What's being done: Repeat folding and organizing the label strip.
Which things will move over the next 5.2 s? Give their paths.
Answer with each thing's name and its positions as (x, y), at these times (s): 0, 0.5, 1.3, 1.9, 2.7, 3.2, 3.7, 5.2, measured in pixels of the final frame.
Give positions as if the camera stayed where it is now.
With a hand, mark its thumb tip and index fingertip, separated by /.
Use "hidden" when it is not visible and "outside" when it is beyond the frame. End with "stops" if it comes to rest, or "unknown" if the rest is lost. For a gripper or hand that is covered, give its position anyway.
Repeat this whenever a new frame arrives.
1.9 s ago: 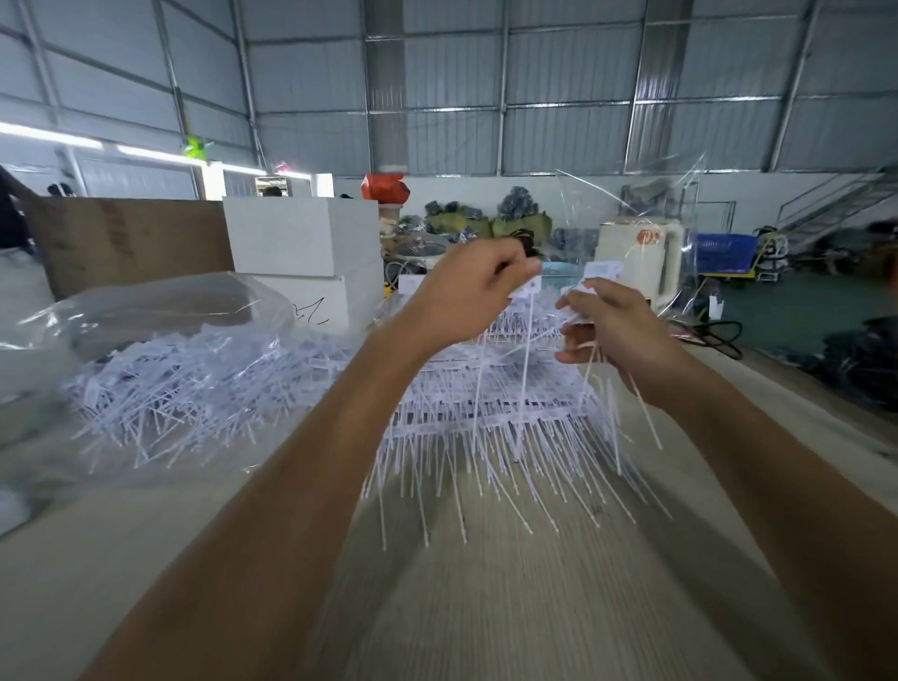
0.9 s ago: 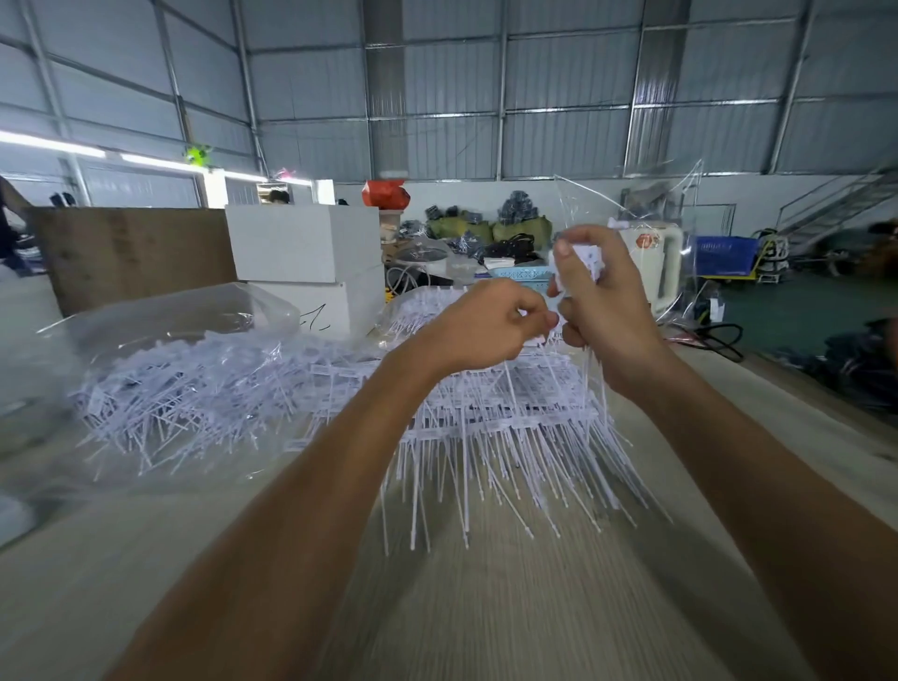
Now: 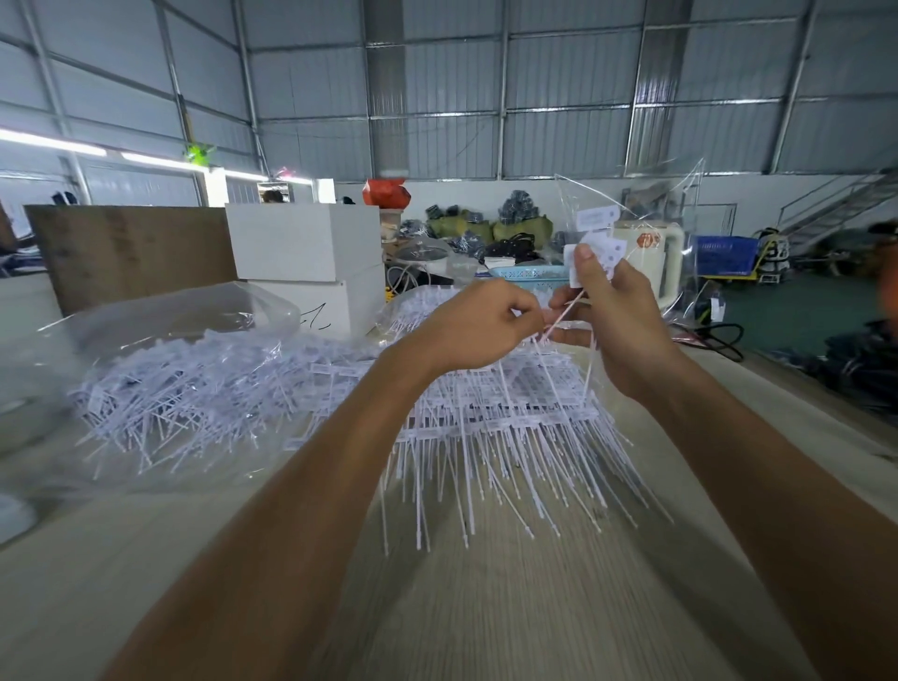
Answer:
white plastic label tie strip: (581, 278) (567, 273) (601, 284) (564, 284) (554, 285) (538, 294) (547, 292) (562, 284)
left hand: (551, 308)/(534, 343) (533, 293)/(515, 324) (533, 298)/(509, 321) (518, 288)/(523, 300) (506, 281)/(508, 286) (500, 276)/(504, 281) (505, 285)/(511, 290) (524, 292)/(540, 233)
right hand: (582, 243)/(566, 264) (560, 298)/(542, 288) (568, 290)/(557, 296) (525, 282)/(532, 307) (533, 295)/(536, 317) (546, 293)/(531, 279) (554, 307)/(536, 325) (532, 290)/(543, 305)

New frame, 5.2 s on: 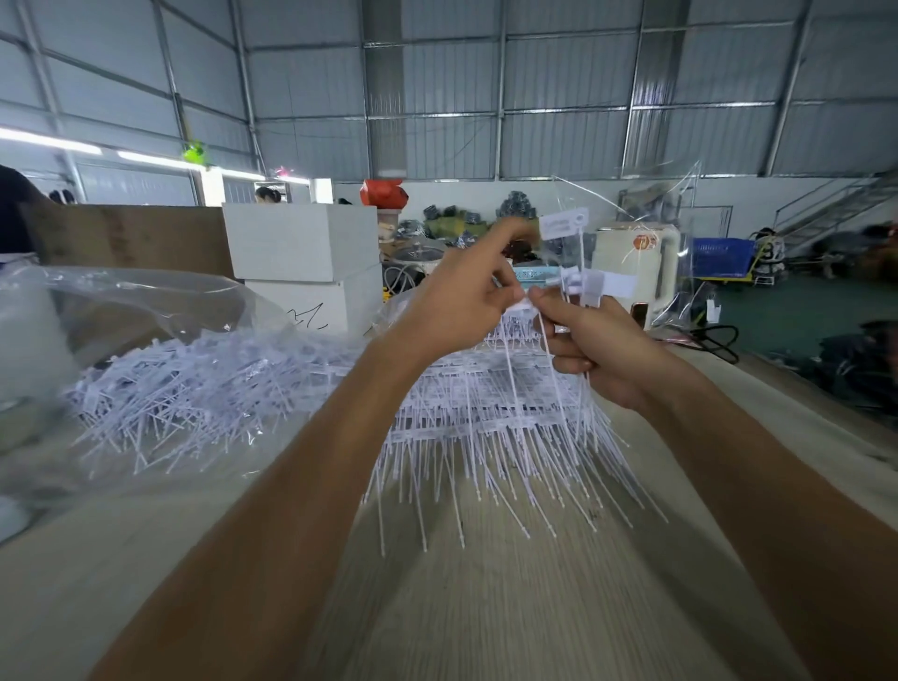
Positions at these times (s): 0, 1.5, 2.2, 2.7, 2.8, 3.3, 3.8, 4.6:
white plastic label tie strip: (558, 285) (544, 285) (542, 292) (535, 296) (551, 281) (545, 262) (558, 280) (590, 261)
left hand: (521, 293)/(537, 234) (503, 275)/(484, 305) (504, 311)/(510, 303) (500, 275)/(487, 297) (505, 270)/(496, 283) (501, 257)/(503, 258) (512, 290)/(521, 270) (552, 289)/(550, 280)
right hand: (529, 292)/(540, 306) (544, 293)/(536, 303) (527, 293)/(531, 316) (511, 311)/(513, 303) (525, 296)/(532, 296) (522, 277)/(523, 281) (532, 288)/(532, 294) (577, 247)/(559, 256)

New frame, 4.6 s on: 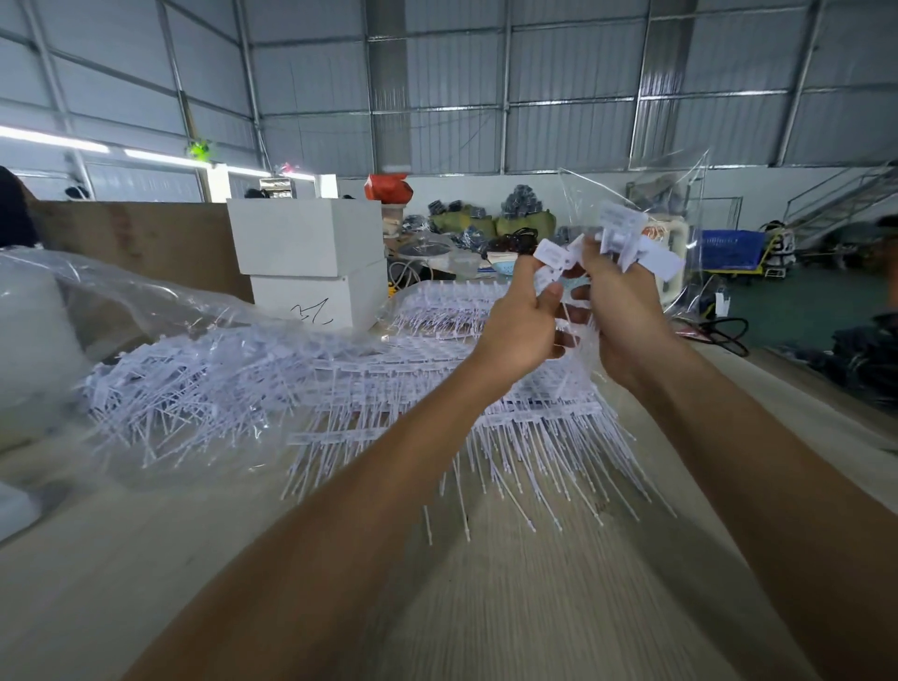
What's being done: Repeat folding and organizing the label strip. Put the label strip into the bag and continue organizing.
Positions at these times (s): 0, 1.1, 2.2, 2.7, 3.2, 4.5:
white plastic label tie strip: (596, 253) (595, 263) (85, 475) hidden hidden hidden
clear plastic bag of label ties: (180, 372) (180, 372) (180, 372) (180, 372) (132, 350) (188, 352)
left hand: (558, 281)/(556, 272) (555, 303)/(573, 234) (116, 415)/(104, 410) unknown
right hand: (583, 239)/(565, 248) (561, 220)/(536, 259) (531, 416)/(537, 394) (534, 413)/(539, 388) (535, 412)/(541, 389) (671, 320)/(656, 326)

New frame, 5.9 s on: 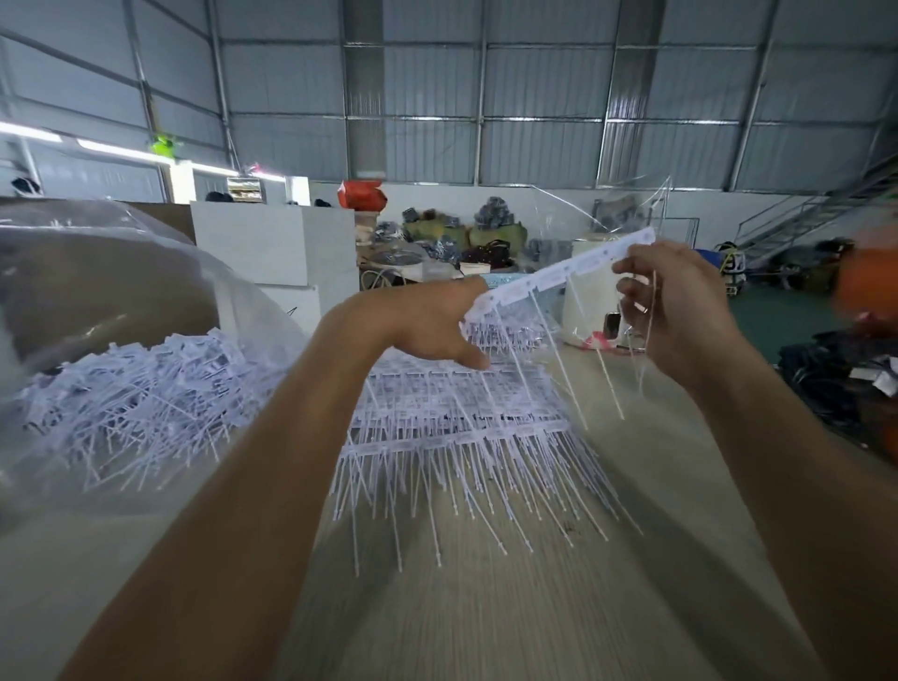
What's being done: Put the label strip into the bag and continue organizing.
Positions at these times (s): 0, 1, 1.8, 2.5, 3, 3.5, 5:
white plastic label tie strip: (512, 292) (529, 231) (538, 218) (555, 248) (535, 270) (524, 262) (533, 276)
left hand: (487, 360)/(488, 288) (515, 200)/(510, 238) (531, 220)/(542, 226) (545, 242)/(567, 254) (526, 266)/(514, 262) (510, 239)/(498, 279) (527, 276)/(532, 271)
right hand: (630, 252)/(629, 245) (558, 230)/(553, 215) (577, 190)/(566, 200) (622, 235)/(599, 213) (551, 264)/(537, 256) (556, 255)/(541, 236) (571, 249)/(533, 252)

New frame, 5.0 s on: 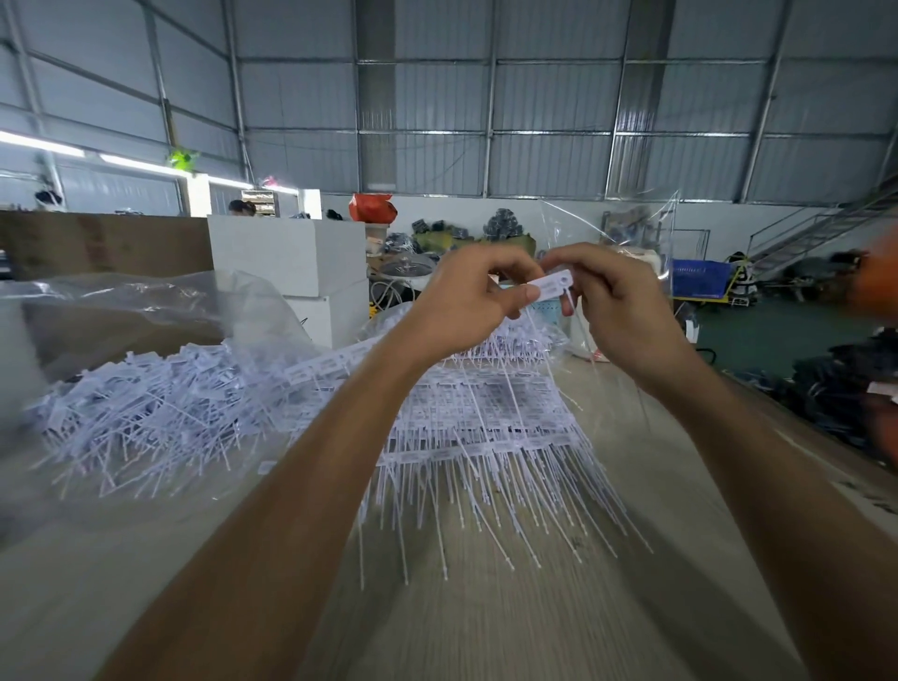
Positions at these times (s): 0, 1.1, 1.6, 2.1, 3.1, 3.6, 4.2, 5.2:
white plastic label tie strip: (539, 291) (519, 266) (539, 269) (539, 278) (518, 256) (521, 262) (505, 263) (527, 270)
left hand: (534, 291)/(538, 286) (506, 247)/(516, 271) (528, 248)/(518, 278) (528, 268)/(521, 291) (505, 236)/(501, 256) (505, 240)/(507, 269) (492, 260)/(499, 275) (513, 250)/(509, 261)
right hand: (576, 264)/(539, 268) (545, 259)/(550, 254) (563, 249)/(562, 256) (557, 258)/(534, 264) (544, 251)/(544, 263) (548, 264)/(541, 260) (538, 263)/(535, 256) (539, 247)/(539, 264)

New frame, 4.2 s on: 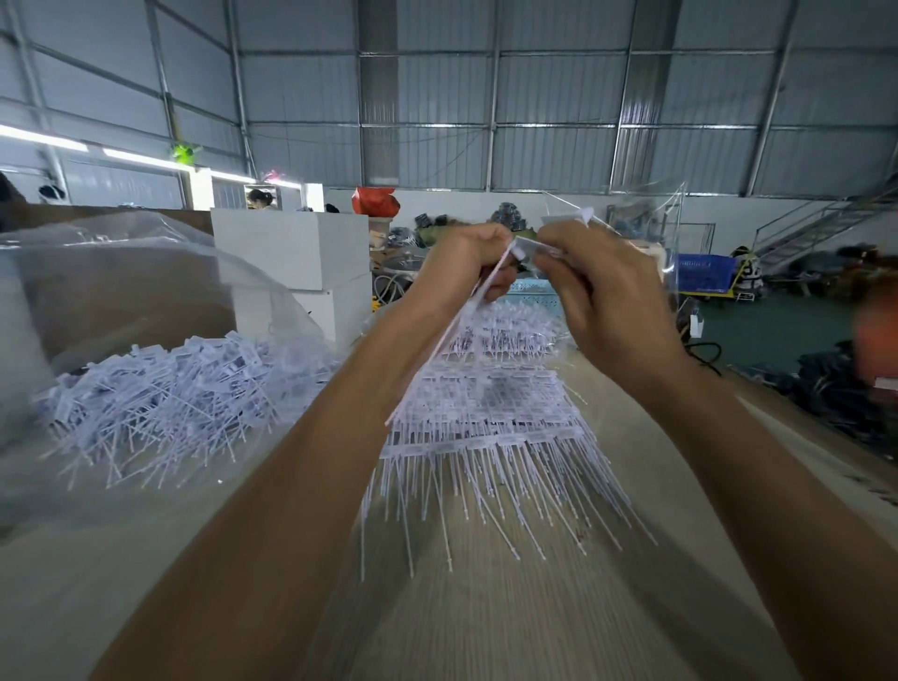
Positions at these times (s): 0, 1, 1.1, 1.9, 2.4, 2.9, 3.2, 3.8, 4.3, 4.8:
white plastic label tie strip: (511, 253) (533, 260) (538, 264) (568, 269) (558, 251) (558, 259) (573, 264) (548, 268) (551, 267) (541, 255)
left hand: (498, 250)/(504, 265) (519, 240)/(515, 252) (527, 245)/(528, 232) (589, 278)/(577, 288) (547, 257)/(533, 251) (556, 262)/(532, 262) (566, 255)/(555, 257) (526, 237)/(532, 230) (527, 238)/(518, 226) (513, 220)/(503, 263)
right hand: (545, 253)/(542, 246) (546, 237)/(546, 254) (553, 236)/(551, 255) (586, 217)/(579, 235) (553, 252)/(575, 186) (542, 287)/(537, 239) (560, 272)/(563, 242) (572, 233)/(553, 262) (527, 276)/(529, 290) (555, 254)/(553, 241)

